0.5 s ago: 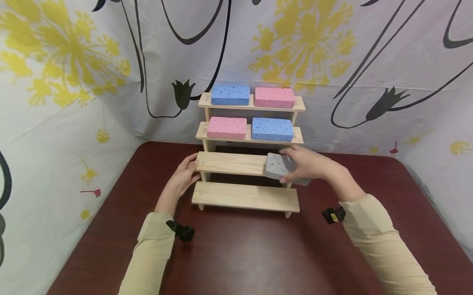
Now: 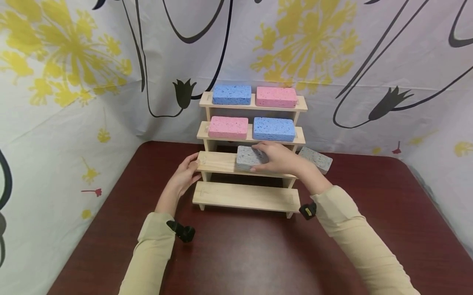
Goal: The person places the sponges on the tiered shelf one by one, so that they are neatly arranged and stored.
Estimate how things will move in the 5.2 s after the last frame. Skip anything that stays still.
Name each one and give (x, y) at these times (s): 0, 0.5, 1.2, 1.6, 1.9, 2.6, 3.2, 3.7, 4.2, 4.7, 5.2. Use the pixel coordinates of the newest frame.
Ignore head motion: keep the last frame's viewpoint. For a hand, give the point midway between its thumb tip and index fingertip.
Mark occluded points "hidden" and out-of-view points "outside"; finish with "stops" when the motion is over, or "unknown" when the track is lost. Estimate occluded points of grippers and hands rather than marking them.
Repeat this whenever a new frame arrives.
gray speckled sponge: (256, 160) (233, 158) (227, 161) stops
gray speckled sponge: (316, 160) (316, 160) (316, 160) (316, 160) (316, 160) (316, 160) (313, 158) (314, 164) (323, 176) (324, 164) (281, 160)
right hand: (256, 158) (234, 157) (226, 162) (226, 161) (242, 163) (313, 154) (316, 158) (315, 163) (327, 173) (328, 164) (285, 161)

